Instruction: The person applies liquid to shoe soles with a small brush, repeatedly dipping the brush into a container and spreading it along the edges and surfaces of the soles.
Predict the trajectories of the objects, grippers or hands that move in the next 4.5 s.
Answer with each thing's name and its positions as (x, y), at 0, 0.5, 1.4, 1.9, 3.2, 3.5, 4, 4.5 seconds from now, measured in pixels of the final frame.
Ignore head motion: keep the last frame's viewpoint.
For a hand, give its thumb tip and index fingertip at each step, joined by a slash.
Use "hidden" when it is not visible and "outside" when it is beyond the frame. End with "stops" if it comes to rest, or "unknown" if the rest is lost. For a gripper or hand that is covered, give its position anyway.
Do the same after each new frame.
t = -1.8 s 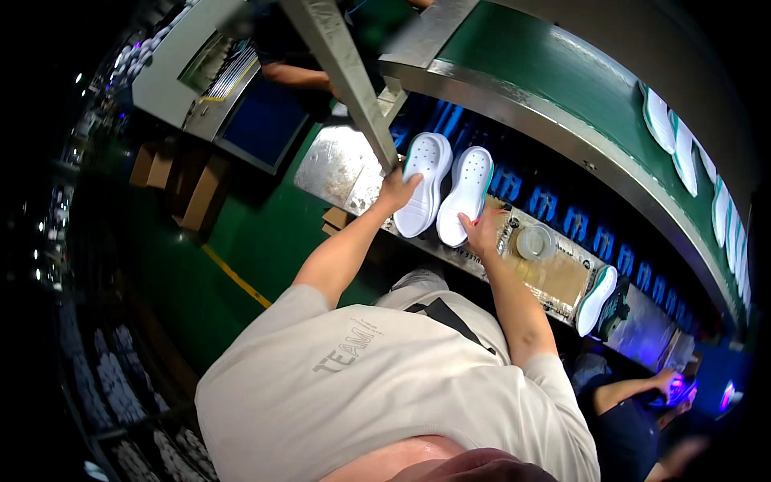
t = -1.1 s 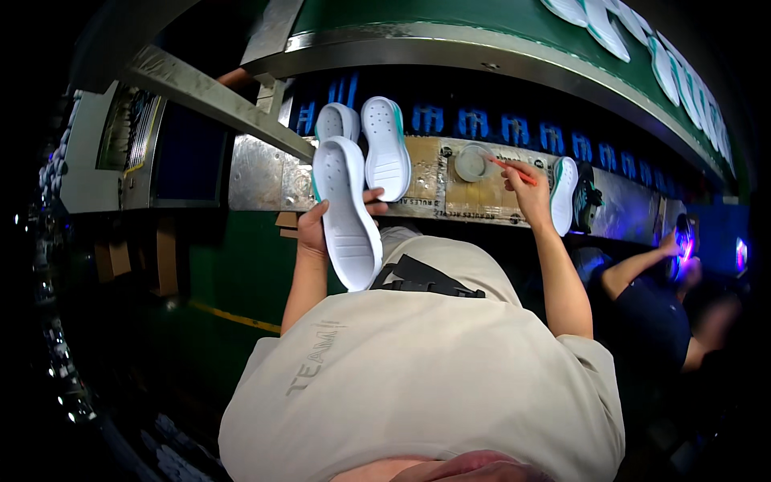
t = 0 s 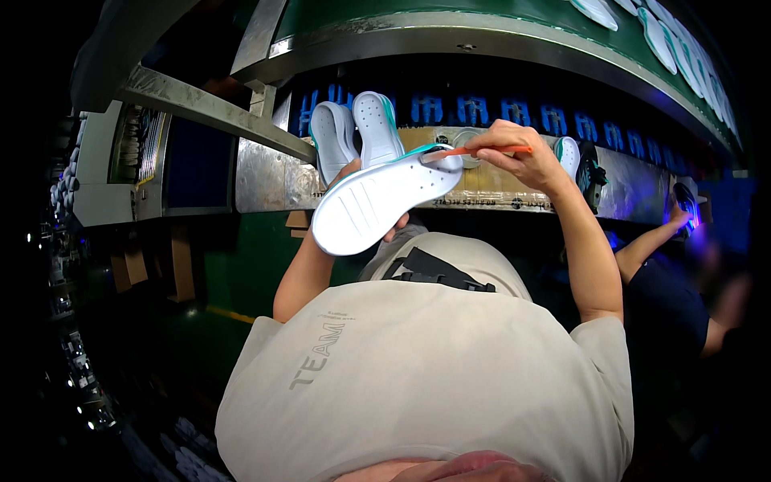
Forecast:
small orange-handled brush: (476, 151) (460, 170) (458, 195) (477, 172) (489, 156) (483, 155) (465, 160) (459, 184)
white sole with teal trim: (385, 199) (393, 155) (346, 166) (341, 140) hidden hidden hidden hidden
white sole with teal trim: (377, 129) (377, 129) (377, 129) (377, 129) (376, 145) (368, 151) (375, 153) (355, 133)
left hand: (349, 162)/(410, 180) (355, 160)/(400, 138) (405, 204)/(368, 128) (392, 190)/(367, 135) (369, 158)/(358, 157) (347, 153)/(368, 150) (363, 167)/(392, 157) (357, 165)/(380, 133)
right hand: (480, 154)/(473, 146) (471, 168)/(465, 160) (469, 184)/(454, 191) (485, 170)/(475, 168) (489, 154)/(489, 154) (481, 154)/(484, 156) (471, 159)/(466, 155) (467, 184)/(460, 177)

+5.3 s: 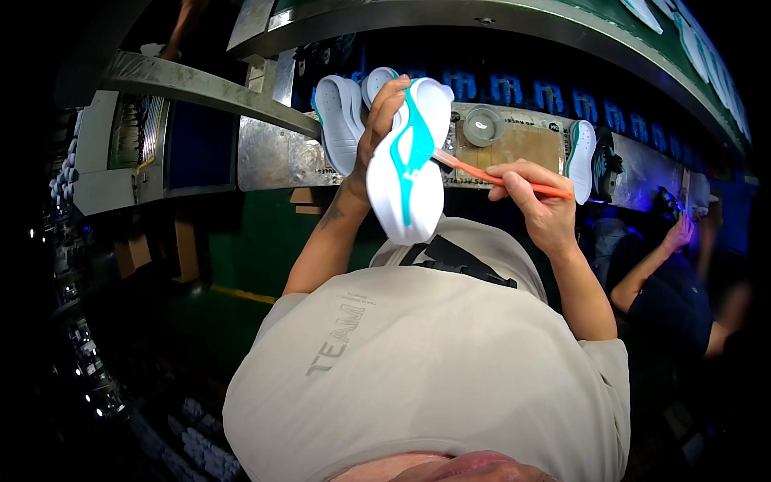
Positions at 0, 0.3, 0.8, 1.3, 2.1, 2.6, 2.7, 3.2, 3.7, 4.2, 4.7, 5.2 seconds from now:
small orange-handled brush: (500, 181) (483, 219) (477, 152) (498, 130) (537, 170) (521, 144) (518, 135) (512, 131) (491, 127) (483, 119) (492, 167) (478, 174)
white sole with teal trim: (411, 157) (398, 135) (399, 140) (386, 126) hidden hidden hidden hidden hidden hidden hidden hidden
white sole with teal trim: (339, 123) (339, 123) (339, 123) (339, 123) (339, 123) (337, 122) (328, 122) (367, 156) (393, 185) (395, 158) (351, 96) (371, 149)
left hand: (435, 144)/(410, 95) (433, 121)/(399, 77) (426, 130)/(394, 90) (446, 157)/(428, 115) outside (351, 125)/(332, 130) (344, 125)/(315, 125) (348, 153)/(376, 126) (369, 146)/(428, 160) (364, 135)/(411, 129) (334, 110)/(353, 74) (398, 160)/(377, 104)
right hand: (505, 177)/(491, 174) (485, 216)/(472, 215) (487, 146)/(468, 144) (502, 136)/(497, 126) (541, 172)/(536, 164) (527, 144)/(522, 140) (520, 135)/(518, 133) (514, 135)/(513, 130) (500, 125)/(488, 119) (490, 119)/(479, 115) (496, 169)/(486, 166) (494, 163)/(473, 167)

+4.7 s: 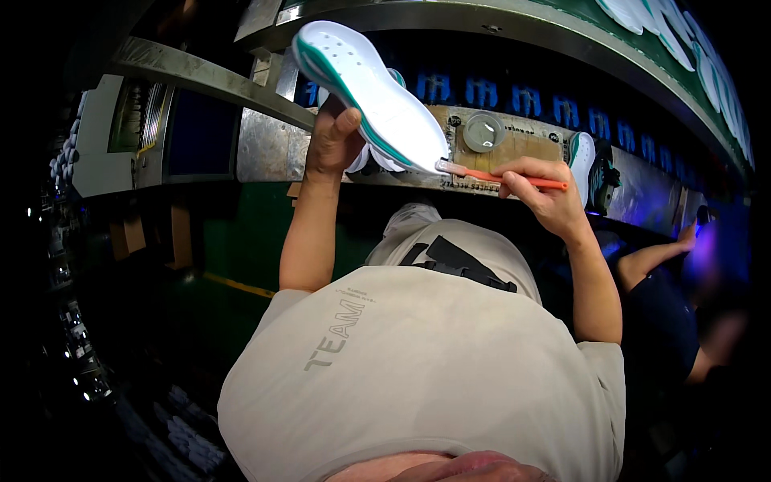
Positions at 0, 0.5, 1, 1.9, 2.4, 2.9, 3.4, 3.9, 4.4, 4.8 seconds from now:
small orange-handled brush: (500, 178) (488, 184) (500, 154) (535, 182) (519, 146) (501, 139) (502, 155) (464, 159) (471, 158) (453, 179)
white sole with teal trim: (371, 99) (387, 152) (350, 113) hidden hidden hidden hidden hidden hidden hidden
white sole with teal trim: (402, 113) (402, 113) (402, 113) (402, 113) (390, 113) (393, 122) (394, 154) (363, 122) (319, 109) (358, 157)
left hand: (352, 111)/(370, 75) (411, 165)/(395, 108) (380, 156)/(360, 116) outside (403, 138)/(379, 129) (390, 137)/(368, 124) (377, 156)/(416, 150) (362, 155)/(393, 114) (377, 165)/(366, 99) (401, 163)/(379, 104)
right hand: (505, 181)/(495, 176) (504, 175)/(483, 177) (508, 156)/(498, 149) (541, 185)/(534, 178) (522, 146)/(518, 144) (499, 138)/(501, 139) (501, 153)/(498, 151) (469, 163)/(462, 155) (477, 162)/(471, 156) (460, 171)/(447, 174)

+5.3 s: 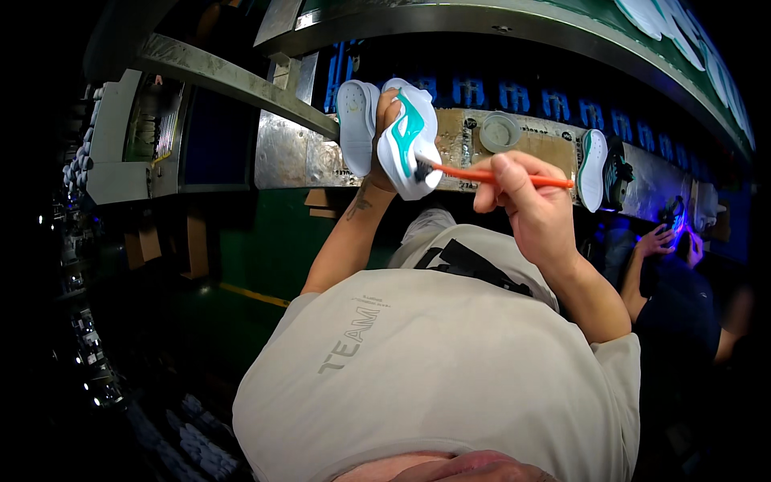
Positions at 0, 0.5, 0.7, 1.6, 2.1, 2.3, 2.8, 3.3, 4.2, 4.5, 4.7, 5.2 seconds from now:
small orange-handled brush: (494, 177) (489, 152) (499, 147) (544, 178) (529, 172) (528, 159) (522, 143) (513, 132) (510, 168) (511, 167) (507, 171) (520, 153)
white sole with teal trim: (355, 125) (355, 125) (355, 125) (355, 125) (364, 118) (357, 123) (392, 143) (423, 176) (411, 109) (390, 99) (407, 136) (392, 112)
left hand: (439, 142)/(406, 101) (449, 156)/(426, 114) (451, 166)/(431, 123) outside (380, 119)/(355, 126) (378, 133)/(351, 133) (378, 158)/(398, 131) (385, 151)/(444, 165) (392, 133)/(406, 90) (439, 162)/(409, 92) (458, 175)/(422, 99) (451, 169)/(421, 116)
right hand: (501, 159)/(473, 174) (490, 150)/(479, 146) (502, 147)/(495, 140) (547, 180)/(542, 173) (533, 176)/(528, 171) (528, 158)/(524, 156) (521, 143)/(522, 142) (522, 132)/(511, 124) (517, 169)/(507, 165) (517, 163)/(506, 167) (518, 160)/(500, 168) (526, 152)/(513, 149)

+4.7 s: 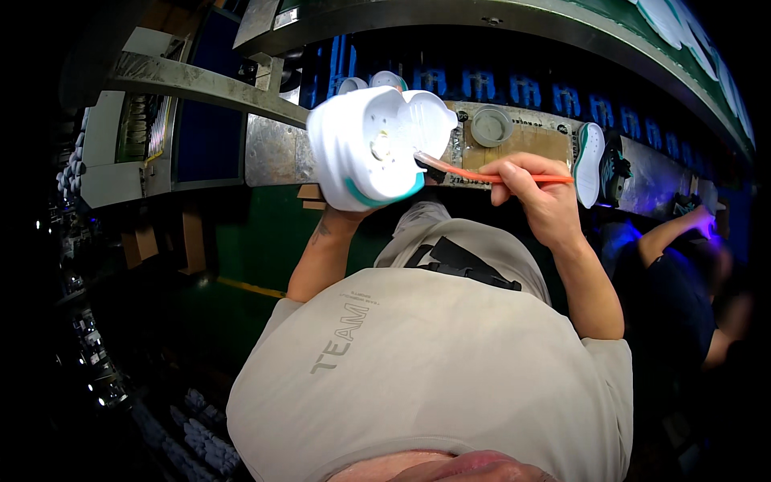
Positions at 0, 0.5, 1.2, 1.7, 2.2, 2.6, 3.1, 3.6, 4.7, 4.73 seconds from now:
small orange-handled brush: (492, 178) (508, 155) (553, 176) (532, 179) (516, 138) (518, 146) (482, 140) (488, 173) (475, 148) (473, 149)
white sole with teal trim: (379, 145) (364, 119) (446, 52) hidden hidden hidden hidden hidden hidden hidden
white sole with teal trim: (387, 81) (387, 81) (387, 81) (387, 81) (399, 120) (398, 141) (396, 128) (370, 138) (367, 145) (364, 146)
left hand: (438, 183)/(398, 100) (430, 177)/(397, 119) (384, 26)/(431, 28) (404, 50)/(399, 45) (395, 130)/(385, 131) (384, 146)/(418, 136) (395, 169)/(429, 125) (434, 172)/(409, 106) (435, 151)/(405, 99) (435, 154)/(405, 101)
right hand: (503, 166)/(484, 174) (515, 154)/(502, 150) (560, 176)/(550, 169) (537, 180)/(530, 176) (512, 135)/(514, 134) (519, 143)/(519, 141) (488, 141)/(481, 130) (494, 167)/(482, 171) (486, 139)/(467, 140) (482, 142)/(465, 141)

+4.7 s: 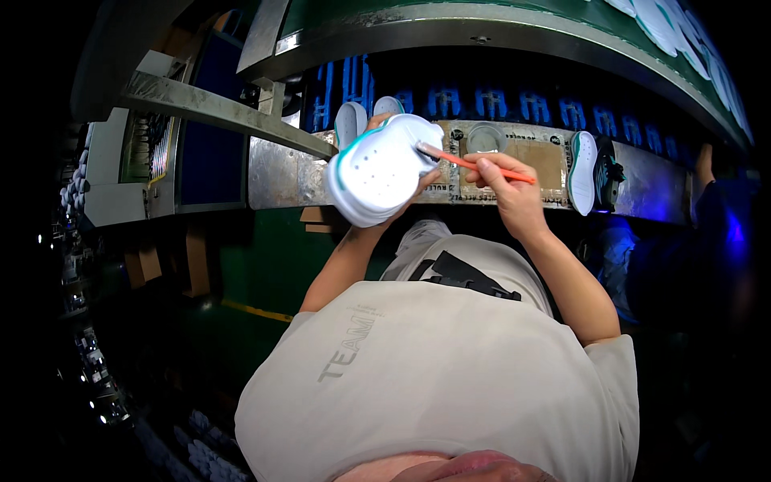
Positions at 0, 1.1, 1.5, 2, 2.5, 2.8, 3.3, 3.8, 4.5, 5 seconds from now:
small orange-handled brush: (477, 165) (523, 184) (520, 182) (516, 147) (511, 145) (492, 138) (486, 141) (492, 183) (487, 167) (488, 158)
white sole with teal trim: (349, 122) (349, 122) (357, 142) (356, 153) (397, 181) (410, 195) (402, 173) (352, 118) (356, 168) (373, 119)
left hand: (442, 172)/(413, 123) outside (357, 110)/(340, 118) (359, 154)/(340, 148) (373, 180)/(414, 160) (370, 171)/(437, 184) (366, 162)/(426, 156) (380, 165)/(366, 103) (436, 192)/(391, 116) (424, 179)/(376, 118)
right hand: (486, 158)/(469, 158) (528, 184)/(520, 179) (525, 182)/(518, 179) (512, 146)/(513, 143) (515, 144)/(509, 138) (499, 136)/(489, 133) (492, 142)/(483, 140) (497, 180)/(486, 182) (495, 162)/(477, 164) (498, 159)/(486, 154)

